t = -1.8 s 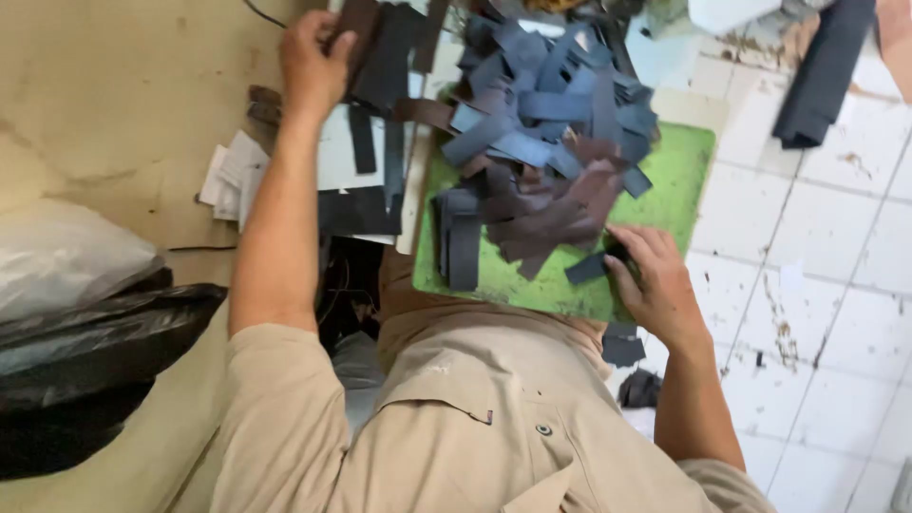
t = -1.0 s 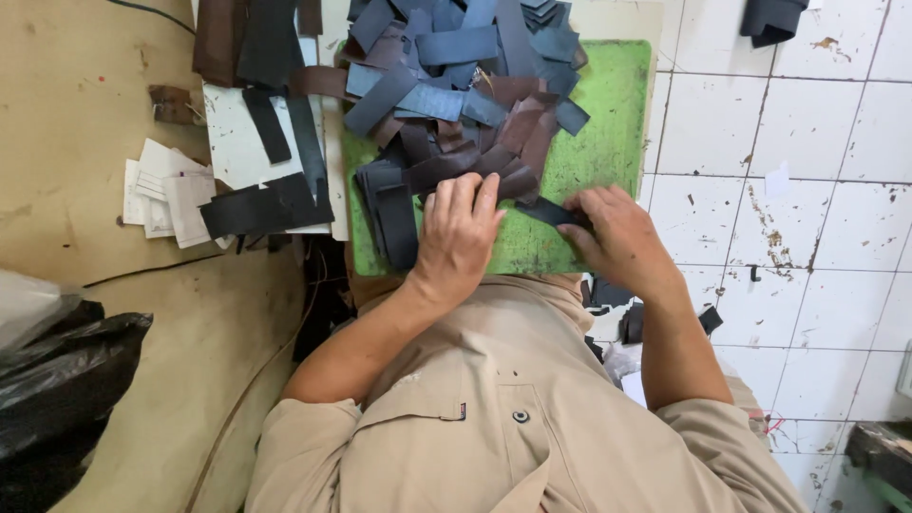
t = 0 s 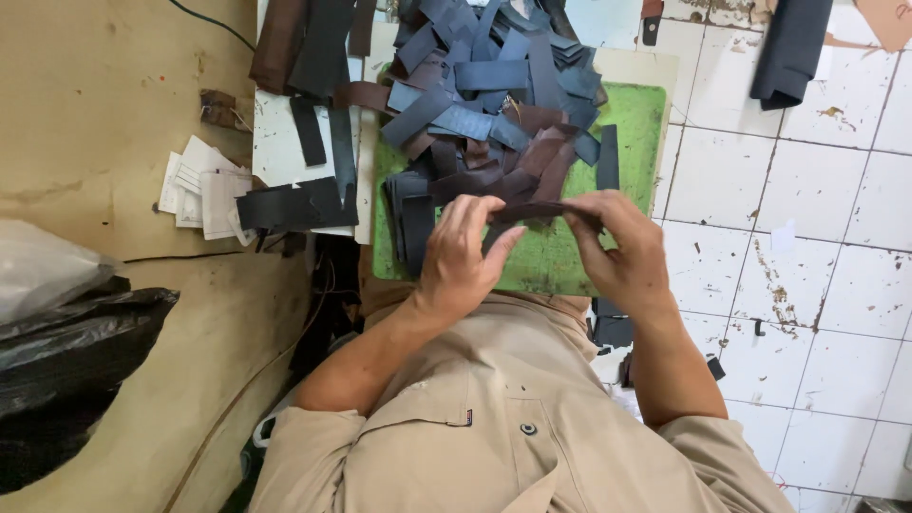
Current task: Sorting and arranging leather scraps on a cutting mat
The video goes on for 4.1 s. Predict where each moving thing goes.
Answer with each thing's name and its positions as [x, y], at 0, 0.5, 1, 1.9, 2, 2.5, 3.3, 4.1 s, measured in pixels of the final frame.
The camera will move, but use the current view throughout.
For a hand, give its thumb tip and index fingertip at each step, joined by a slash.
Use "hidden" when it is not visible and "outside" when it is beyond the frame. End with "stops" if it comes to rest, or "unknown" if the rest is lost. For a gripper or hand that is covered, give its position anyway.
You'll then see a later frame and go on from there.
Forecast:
stack of brown leather strips: [534, 211] [503, 246] [488, 278] [498, 243] [486, 239] [478, 238] [484, 243] [465, 240]
left hand: [522, 231]/[503, 207] [514, 238]/[530, 222] [500, 265]/[511, 255] [478, 210]/[517, 202] [486, 218]/[504, 204] [484, 224]/[496, 210] [495, 237]/[495, 233] [472, 236]/[475, 210]
right hand: [568, 214]/[560, 205] [544, 210]/[541, 170] [516, 203]/[528, 177] [519, 275]/[506, 266] [493, 298]/[489, 275] [536, 172]/[533, 157] outside outside

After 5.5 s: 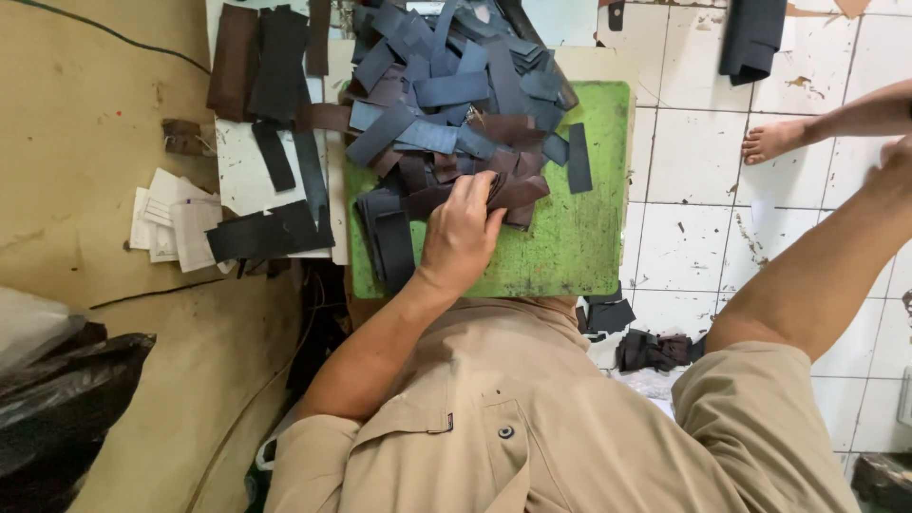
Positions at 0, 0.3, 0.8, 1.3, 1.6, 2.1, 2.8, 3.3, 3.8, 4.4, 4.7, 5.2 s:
stack of brown leather strips: [502, 191] [494, 201] [449, 208] [431, 212] [456, 227] [472, 252] [442, 216] [454, 220] [507, 222] [477, 217] [450, 235] [264, 201]
short brown leather strip: hidden hidden hidden [505, 228] [478, 258] [503, 249] [535, 239] stops
left hand: [501, 212]/[494, 174] [497, 219]/[491, 191] [477, 214]/[477, 211] [459, 216]/[462, 213] [487, 228]/[485, 218] [498, 263]/[494, 248] [443, 205]/[467, 203] [463, 213]/[478, 208] [545, 236]/[536, 206] [505, 228]/[504, 220] [489, 249]/[481, 232] [316, 199]/[302, 182]
right hand: [858, 83]/[883, 64] [612, 161]/[626, 129] [510, 191]/[511, 190] [513, 218]/[521, 220] [496, 244]/[501, 236] [520, 274]/[520, 267] [547, 217]/[563, 187] [571, 217]/[563, 203] [606, 219]/[604, 209] [544, 246]/[551, 213] [519, 201]/[529, 182] [432, 243]/[426, 216]

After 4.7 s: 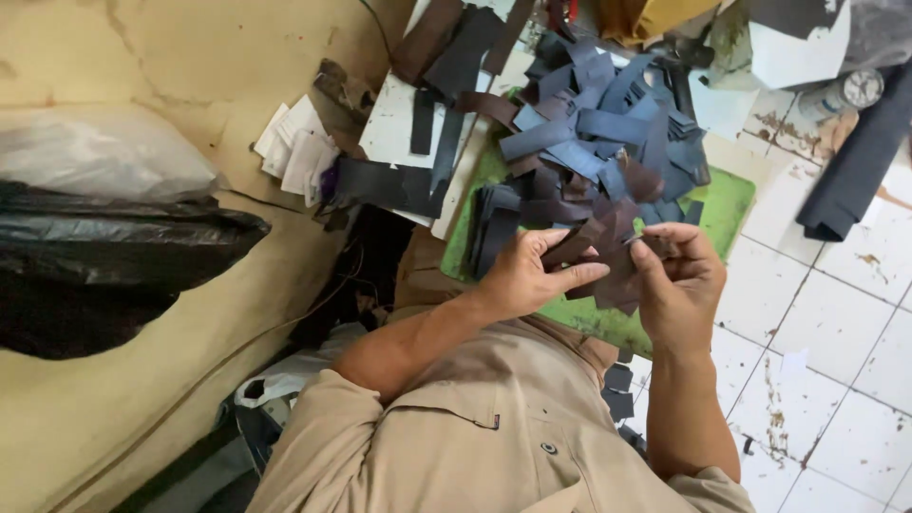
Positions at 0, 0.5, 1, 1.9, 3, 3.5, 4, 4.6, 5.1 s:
stack of brown leather strips: [570, 245] [446, 148] [419, 11] outside hidden hidden hidden hidden hidden
thin stack of brown leather strips: hidden hidden hidden hidden [579, 238] [579, 238] [588, 235] [592, 247] [622, 246]
left hand: [603, 270]/[599, 254] [491, 164]/[485, 146] [426, 24]/[423, 20] outside unknown
right hand: [639, 242]/[653, 230] [550, 246]/[558, 220] [606, 264]/[612, 243] [622, 276]/[625, 257] [668, 240]/[674, 224] [628, 232]/[638, 221] [609, 235]/[624, 203] [629, 239]/[635, 226] [644, 253]/[656, 208]

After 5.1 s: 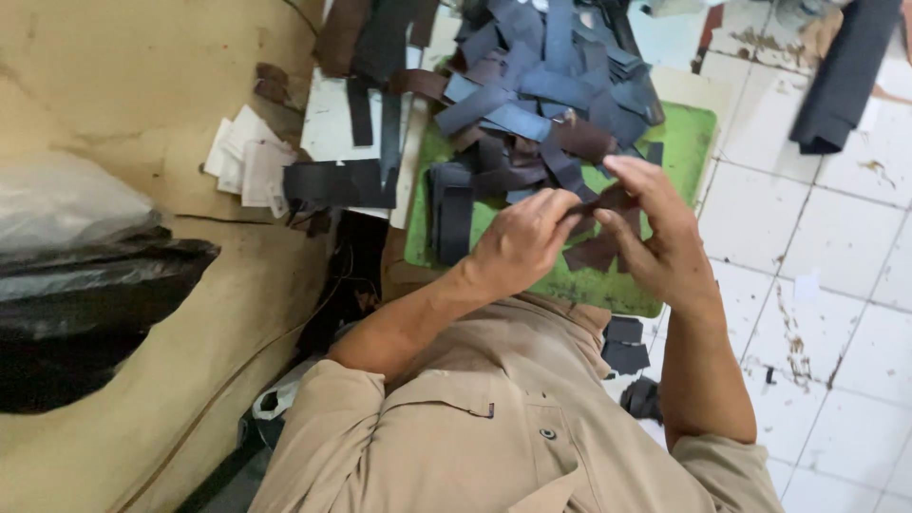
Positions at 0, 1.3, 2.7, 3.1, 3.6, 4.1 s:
thin stack of brown leather strips: [596, 204] [552, 230] [516, 204] [518, 205] [521, 261] [508, 228]
wide brown leather strip: [583, 140] [583, 140] [626, 155] [551, 233] [575, 264] [623, 269]
left hand: [576, 220]/[579, 203] [567, 223]/[582, 220] [534, 200]/[539, 200] [525, 218]/[519, 190] [539, 266]/[527, 266] [514, 230]/[527, 230]
right hand: [600, 212]/[603, 163] [636, 262]/[649, 242] [629, 184]/[628, 179] [549, 247]/[552, 233] [608, 255]/[605, 257] [620, 235]/[632, 203]

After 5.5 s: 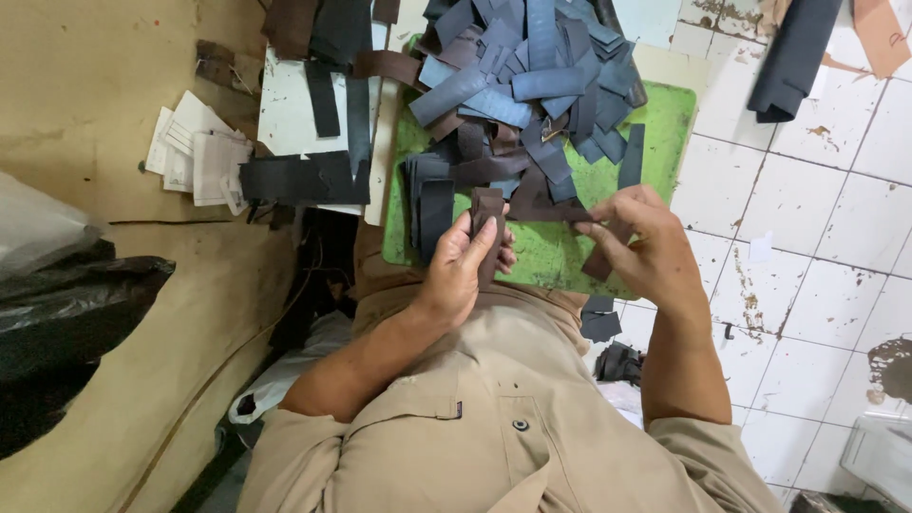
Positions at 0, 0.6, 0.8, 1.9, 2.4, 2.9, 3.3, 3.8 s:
thin stack of brown leather strips: [487, 231] [453, 207] [307, 114] [287, 115] stops
long brown leather strip: [559, 212] [662, 210] [656, 213] [583, 202] [594, 189] [469, 135] [366, 18] outside
left hand: [493, 223]/[505, 208] [452, 197]/[470, 207] [317, 117]/[324, 108] [518, 260]/[520, 229] [534, 246]/[525, 260] [451, 80]/[448, 81] outside outside
right hand: [585, 228]/[593, 225] [678, 197]/[685, 200] [669, 200]/[676, 203] [617, 187]/[635, 179] [592, 186]/[613, 175] [528, 209]/[522, 216] [520, 236]/[510, 238] [532, 249]/[526, 244]

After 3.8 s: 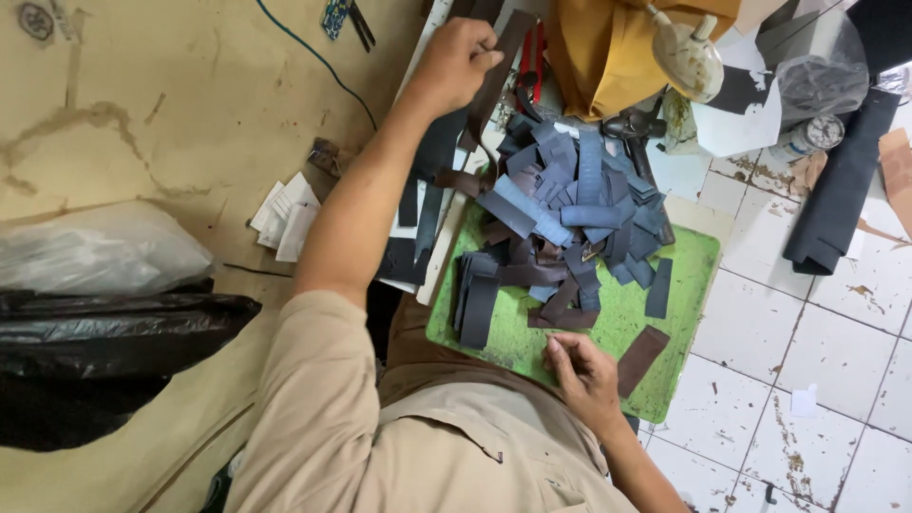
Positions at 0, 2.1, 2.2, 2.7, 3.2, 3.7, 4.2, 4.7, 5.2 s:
long brown leather strip: [492, 86] hidden [474, 131] stops
short dark gray leather strip: hidden hidden hidden hidden [560, 311] [561, 327] [489, 316] [371, 242] [398, 206]
long dark navy leather strip: hidden hidden hidden hidden hidden hidden hidden [593, 267] [582, 302]
right hand: [552, 348]/[547, 342] [561, 344]/[559, 339] [577, 335]/[576, 327] [554, 292]/[561, 274] [587, 298]/[599, 268] [592, 337]/[594, 324] [562, 257]/[553, 238] [615, 310]/[611, 299] [606, 340]/[607, 334]

